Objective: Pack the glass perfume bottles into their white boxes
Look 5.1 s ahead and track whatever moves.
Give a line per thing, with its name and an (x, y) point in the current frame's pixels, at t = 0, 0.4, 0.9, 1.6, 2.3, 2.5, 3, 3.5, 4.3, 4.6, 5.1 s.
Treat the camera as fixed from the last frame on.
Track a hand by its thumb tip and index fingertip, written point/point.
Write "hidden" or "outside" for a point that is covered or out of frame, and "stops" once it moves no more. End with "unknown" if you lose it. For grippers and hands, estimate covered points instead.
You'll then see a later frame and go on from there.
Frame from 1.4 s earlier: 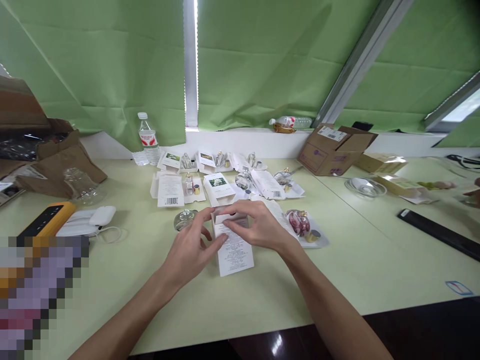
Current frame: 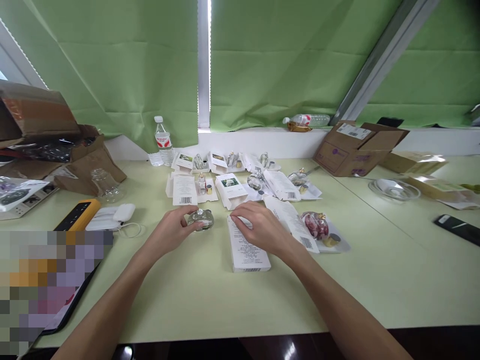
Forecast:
round clear glass perfume bottle: (201, 219) (192, 219) (186, 215) (187, 214) (189, 216) (189, 216) (190, 215) (189, 216) (191, 218) (195, 222) (198, 222)
small silver spray pump: hidden hidden hidden hidden (208, 220) (208, 222) (207, 224) (209, 220) (213, 212) (206, 209) (201, 210)
left hand: (204, 222)/(199, 213) (195, 222)/(190, 213) (188, 218)/(184, 215) (193, 217)/(187, 217) (196, 216)/(190, 214) (195, 216)/(190, 213) (196, 216)/(189, 212) (196, 216)/(190, 215) (196, 218)/(192, 221) (199, 221)/(200, 218) (203, 223)/(205, 217)
right hand: (236, 218)/(231, 220) (232, 221)/(227, 221) (213, 220)/(210, 208) (214, 219)/(211, 222) (211, 226)/(205, 224) (210, 224)/(206, 221) (225, 219)/(215, 219) (207, 227)/(211, 227) (208, 212)/(208, 213) (207, 210)/(206, 208) (206, 211)/(203, 209)

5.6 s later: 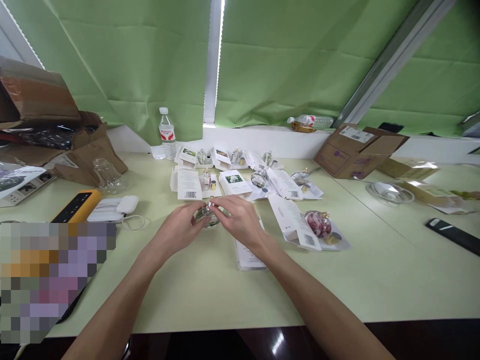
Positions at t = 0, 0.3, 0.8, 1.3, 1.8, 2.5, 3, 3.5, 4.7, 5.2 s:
left hand: (210, 216)/(212, 211) (210, 216)/(211, 211) (208, 211)/(213, 204) (208, 207)/(213, 205) (208, 208)/(213, 202) (208, 208)/(213, 206) (198, 210)/(213, 206) (197, 212)/(212, 207) (200, 211)/(212, 206) (209, 217)/(214, 212)

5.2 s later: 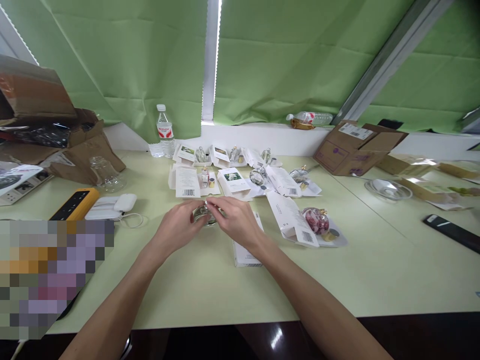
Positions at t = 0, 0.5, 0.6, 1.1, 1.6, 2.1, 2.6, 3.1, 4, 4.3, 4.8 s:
small silver spray pump: (205, 205) (207, 204) (208, 204) (208, 206) (210, 205) (210, 205) (213, 206) (215, 204) stops
right hand: (211, 207)/(205, 204) (210, 205)/(208, 206) (209, 206)/(208, 205) (212, 206)/(203, 207) (209, 208)/(207, 203) (209, 207)/(210, 208) (216, 207)/(208, 205) (214, 206)/(214, 203) (218, 206)/(213, 205) (217, 208)/(212, 203) (214, 206)/(217, 207)

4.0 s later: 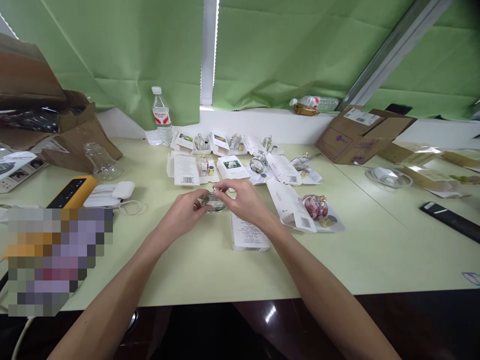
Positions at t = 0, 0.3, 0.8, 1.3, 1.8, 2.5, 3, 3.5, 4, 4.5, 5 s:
silver cylindrical perfume cap: hidden hidden hidden hidden hidden (225, 197) (226, 196) (221, 189) (219, 186) (212, 188) (211, 190)
right hand: (217, 192)/(212, 191) (217, 193)/(211, 189) (213, 191)/(217, 193) (215, 191)/(214, 192) (216, 186)/(215, 193) (227, 182)/(223, 187) (230, 198)/(223, 201) (223, 186)/(221, 182) (223, 181)/(220, 177) (218, 186)/(215, 180) (219, 188)/(211, 185)

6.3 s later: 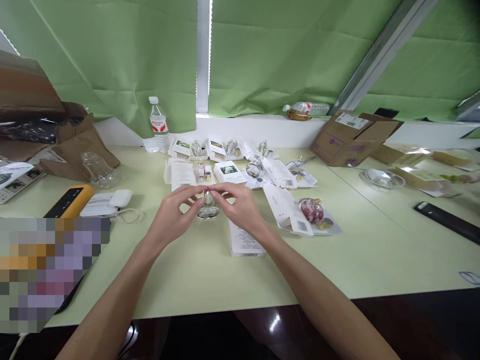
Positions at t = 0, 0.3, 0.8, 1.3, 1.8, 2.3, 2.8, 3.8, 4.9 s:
silver cylindrical perfume cap: (208, 197) (208, 198) (207, 198) (208, 198) (208, 198) (207, 197) (207, 195) (219, 194) hidden
left hand: (204, 199)/(211, 189) (205, 200)/(212, 192) (203, 200)/(211, 192) (204, 200)/(210, 193) (204, 201)/(209, 197) (206, 204)/(211, 192) (203, 210)/(206, 204) (209, 209)/(208, 199) (234, 237)/(224, 209)
right hand: (214, 193)/(205, 189) (214, 194)/(205, 193) (213, 194)/(205, 193) (213, 194)/(206, 196) (212, 195)/(208, 198) (213, 196)/(208, 193) (209, 199)/(204, 195) (211, 209)/(217, 207) unknown

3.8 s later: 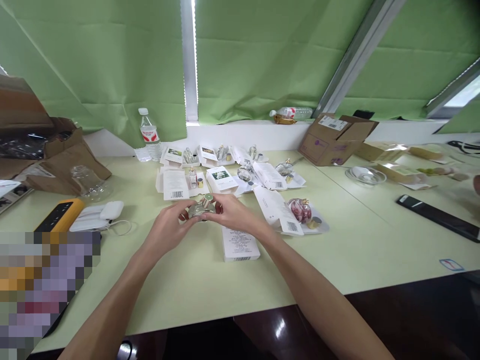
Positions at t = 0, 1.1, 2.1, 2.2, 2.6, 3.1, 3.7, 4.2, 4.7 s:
white perfume box with printed text: (239, 237) (236, 235) (231, 238) (229, 237) (220, 233) (216, 226) (212, 223) (211, 215) (211, 217)
round clear glass perfume bottle: (201, 209) hidden (229, 212) (226, 210) (217, 207) (214, 200) (210, 208) (223, 182) (209, 197)
silver cylindrical perfume cap: (209, 200) hidden (229, 191) (227, 188) (222, 184) (225, 177) (219, 185) (243, 162) (223, 182)
left hand: (200, 216)/(200, 206) (227, 242)/(217, 215) (221, 234)/(214, 215) (222, 234)/(215, 215) (220, 224)/(215, 205) (215, 219)/(205, 195) (201, 216)/(205, 204) (206, 217)/(207, 213) (205, 217)/(205, 212)

